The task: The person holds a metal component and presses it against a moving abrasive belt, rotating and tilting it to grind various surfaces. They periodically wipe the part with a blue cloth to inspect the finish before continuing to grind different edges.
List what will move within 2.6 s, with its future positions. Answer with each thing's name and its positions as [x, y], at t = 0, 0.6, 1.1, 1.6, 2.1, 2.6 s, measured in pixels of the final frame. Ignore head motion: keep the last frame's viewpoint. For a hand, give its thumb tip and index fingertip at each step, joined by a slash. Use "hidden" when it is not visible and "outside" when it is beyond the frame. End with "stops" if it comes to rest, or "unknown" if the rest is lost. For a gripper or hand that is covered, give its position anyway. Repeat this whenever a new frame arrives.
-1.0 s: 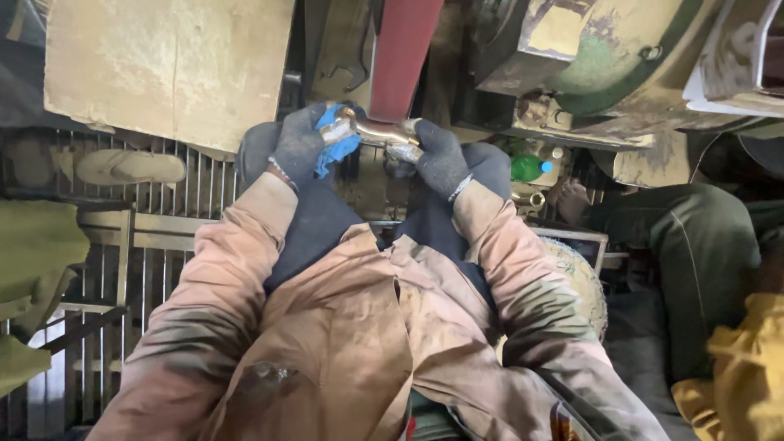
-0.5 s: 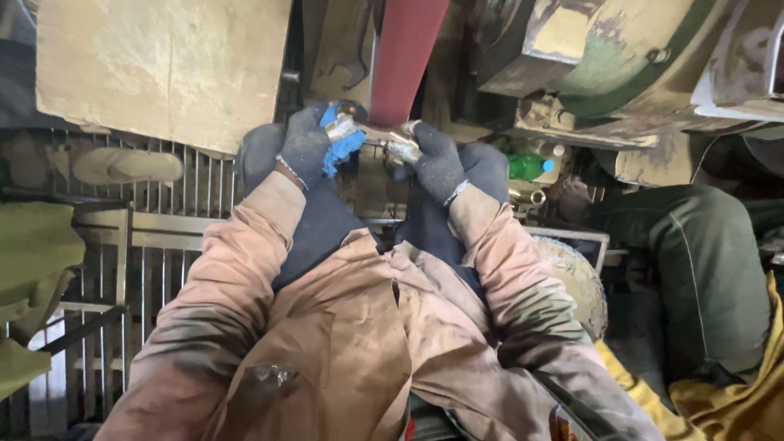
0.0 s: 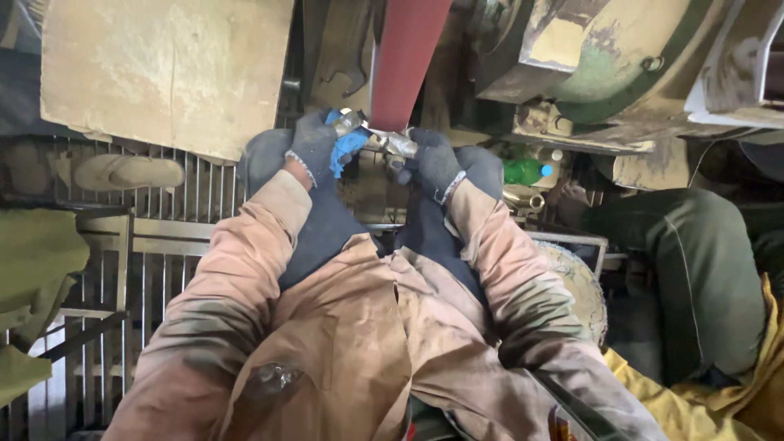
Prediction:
shiny brass faucet body: [383, 138] [381, 140] [392, 167] [504, 209] [551, 312] hidden
blue cloth wrapped around a small metal piece: [347, 137] [339, 139] [342, 159] [350, 166] [361, 176] [358, 172]
left hand: [352, 118]/[353, 122] [352, 129]/[351, 115] [355, 158]/[363, 134] [359, 163]/[364, 149] [375, 178]/[369, 161] [363, 169]/[358, 151]
right hand: [396, 137]/[389, 141] [391, 154]/[389, 143] [402, 194]/[396, 174] [505, 242]/[512, 213] [550, 325]/[549, 321] [543, 225]/[552, 212]

